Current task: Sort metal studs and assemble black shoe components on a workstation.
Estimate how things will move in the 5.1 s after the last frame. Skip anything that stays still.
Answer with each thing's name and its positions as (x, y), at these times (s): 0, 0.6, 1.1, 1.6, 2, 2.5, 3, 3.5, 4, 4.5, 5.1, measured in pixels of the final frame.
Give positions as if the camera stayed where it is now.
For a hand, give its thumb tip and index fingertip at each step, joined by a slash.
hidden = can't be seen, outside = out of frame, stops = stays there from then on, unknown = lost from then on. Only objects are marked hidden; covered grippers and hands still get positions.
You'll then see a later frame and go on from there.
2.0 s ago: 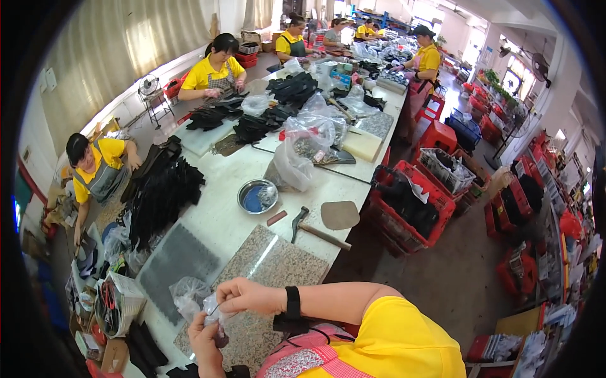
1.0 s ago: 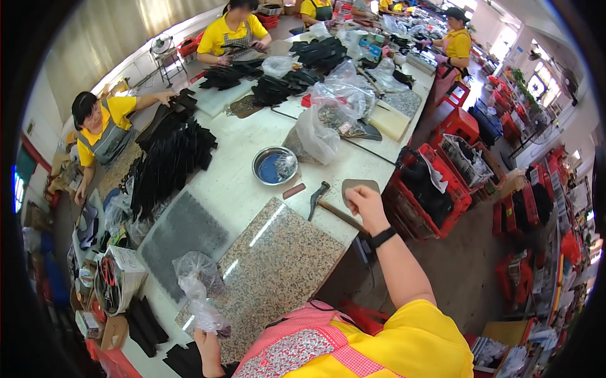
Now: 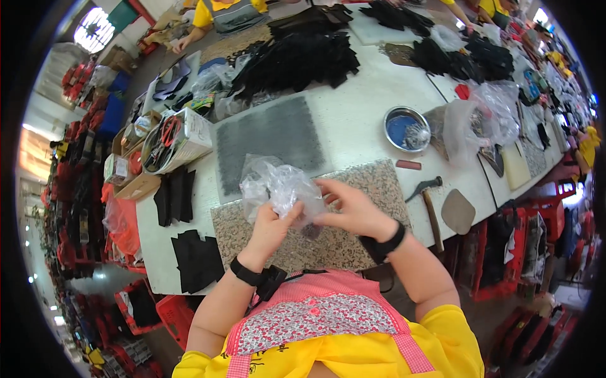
small clear plastic bag of dark studs: (298, 200) (308, 216) (311, 223) (318, 235) (318, 231) (330, 219) (330, 218) (334, 225) (335, 233) (337, 221) (336, 221)
left hand: (296, 202)/(301, 202) (285, 217)/(286, 208) (310, 229)/(312, 228) (306, 234)/(308, 234) (319, 244)/(321, 237) (304, 233)/(311, 231) (311, 207)/(323, 207) (323, 221)/(323, 224) (313, 209)/(324, 211) (318, 221)/(301, 194) (322, 227)/(316, 210)
right hand: (318, 212)/(317, 193) (326, 219)/(324, 220) (311, 241)/(320, 237) (340, 245)/(339, 246) (317, 244)/(321, 227) (348, 228)/(345, 221) (327, 234)/(330, 215) (349, 219)/(357, 204) (344, 226)/(338, 223) (351, 220)/(346, 214) (337, 226)/(337, 217)

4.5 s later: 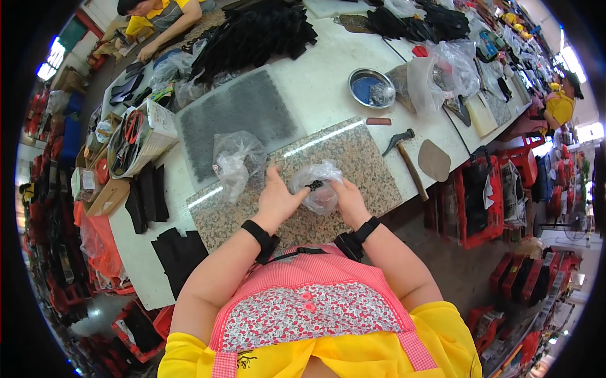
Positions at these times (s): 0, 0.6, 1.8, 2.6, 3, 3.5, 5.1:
small clear plastic bag of dark studs: (317, 187) (316, 187) (318, 110) stops
medium clear plastic bag of metal studs: (239, 163) (239, 163) (260, 185) (252, 178) (259, 174) (261, 171) (265, 196)
left hand: (299, 189)/(276, 165) (304, 195)/(294, 178) (223, 207)/(216, 213) (219, 170)/(230, 166) (249, 178)/(246, 164) (262, 187)/(253, 171) (253, 188)/(253, 180)
right hand: (331, 182)/(325, 178) (319, 190)/(317, 182) (281, 154)/(283, 159) (270, 187)/(264, 180) (260, 171)/(256, 164) (255, 181)/(254, 172) (262, 164)/(265, 166)

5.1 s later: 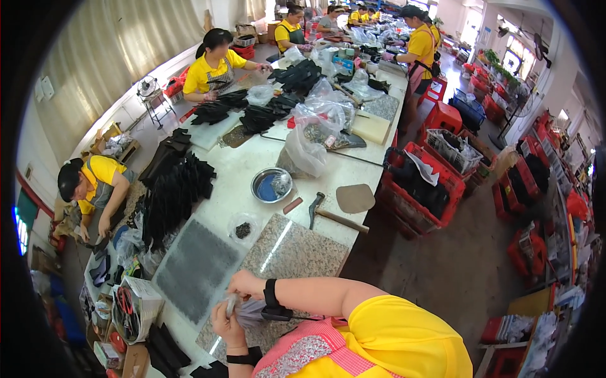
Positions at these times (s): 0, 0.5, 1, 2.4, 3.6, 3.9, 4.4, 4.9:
medium clear plastic bag of metal studs: (246, 311) (246, 308) (242, 315) (246, 296) (246, 310) (248, 307) (248, 313) (250, 325)
left hand: (232, 309)/(228, 304) (234, 308)/(223, 299) (218, 318)/(215, 310) (237, 302)/(230, 296) (231, 307)/(230, 296) (240, 309)/(236, 293) (231, 334)/(229, 327) (248, 351)/(251, 349)
right hand: (228, 291)/(231, 291) (228, 292)/(230, 293) (247, 290)/(247, 290) (239, 294)/(243, 294) (223, 292)/(223, 293) (229, 281)/(230, 283) (312, 191)/(313, 191) (303, 155)/(302, 152)

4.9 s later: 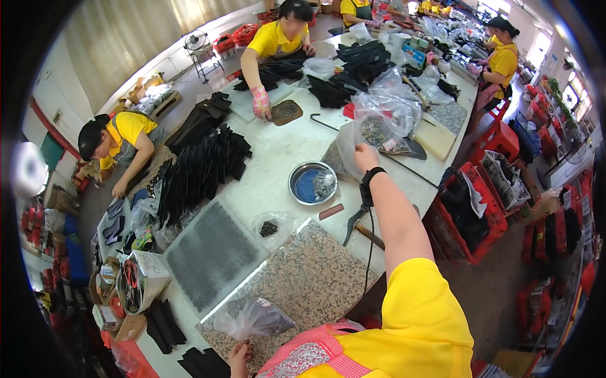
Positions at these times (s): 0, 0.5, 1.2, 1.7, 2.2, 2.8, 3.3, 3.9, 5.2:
medium clear plastic bag of metal studs: (254, 320) (251, 324) (253, 320) (249, 323) (233, 318) (236, 325) (242, 324) (221, 327) (237, 327)
left hand: (245, 345)/(248, 342) (244, 347)/(245, 346) (244, 343)/(246, 343) (215, 330)/(217, 322) (209, 332)/(212, 324) (217, 337)/(210, 334) (243, 336)/(245, 334) (215, 341)/(213, 330) (218, 327)/(222, 317)
right hand: (355, 151)/(356, 147) (347, 162)/(346, 163) (359, 162)/(357, 157) (364, 159)/(363, 148) (364, 158)/(364, 143) (362, 162)/(364, 147) (351, 161)/(356, 141) (224, 303)/(221, 306) (248, 315)/(243, 314)

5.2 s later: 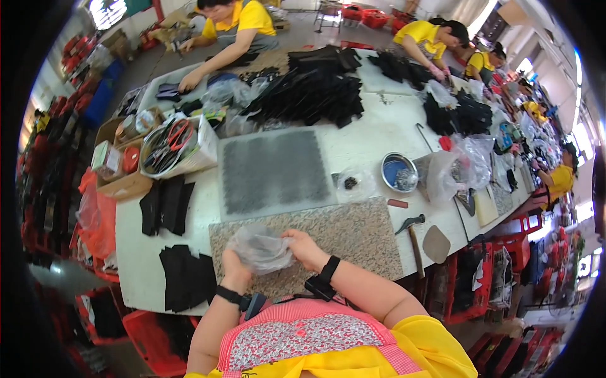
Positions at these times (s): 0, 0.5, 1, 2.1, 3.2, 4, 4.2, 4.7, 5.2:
small clear plastic bag of dark studs: (352, 183) (352, 183) (352, 183) (352, 183) (352, 183) (356, 181) (355, 179) (360, 177) (365, 186)
medium clear plastic bag of metal studs: (261, 249) (257, 251) (275, 244) (275, 250) (263, 180) (274, 173) stops
left hand: (240, 238)/(250, 231) (255, 239)/(254, 233) (239, 226)/(252, 226) (265, 272)/(261, 269) (242, 185)/(241, 152) (243, 303)/(238, 294) (215, 308)/(210, 301) (208, 285)/(202, 272) (181, 278)/(177, 272)
right hand: (283, 243)/(278, 239) (263, 252)/(260, 252) (294, 230)/(301, 229) (292, 232)/(286, 225) (292, 200)/(289, 196) (362, 184)/(360, 183) (357, 185)/(359, 184) (361, 183)/(364, 182) (360, 189)/(361, 187)

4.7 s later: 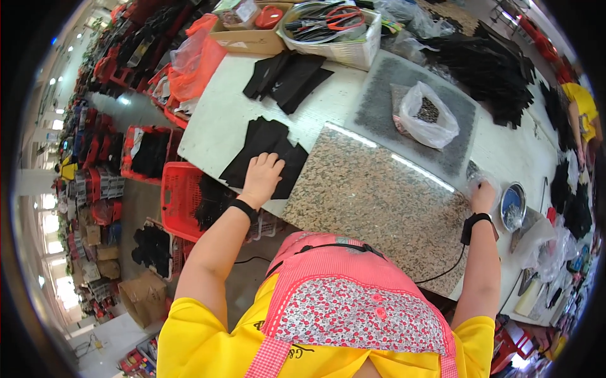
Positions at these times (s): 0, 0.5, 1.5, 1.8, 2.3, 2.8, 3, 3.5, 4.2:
small clear plastic bag of dark studs: (479, 180) (480, 192) (467, 184) (477, 189) (486, 176) stops
black leather shoe piece: (265, 159) (265, 151) (340, 173) (326, 163) (338, 167) (319, 173) (333, 173) (338, 181) (323, 180)
tan rounded leather pad: (487, 292) (487, 292) (487, 292) (487, 292) (487, 292) (487, 292) (480, 291) (499, 265) (449, 215)
left hand: (280, 179)/(284, 164) (259, 158)/(258, 150) (337, 168)/(340, 162) (317, 158)/(318, 157) (332, 161)/(335, 160) (310, 167)/(312, 167) (327, 167)/(329, 167) (333, 175)/(335, 175) (317, 175)/(319, 174)
right hand: (477, 186)/(478, 187) (476, 191)/(476, 190) (463, 184)/(461, 186) (469, 208)/(468, 203) (456, 208)/(463, 196) (460, 285)/(466, 284) (469, 299)/(479, 310) (499, 277)/(501, 269) (469, 171)/(467, 168)

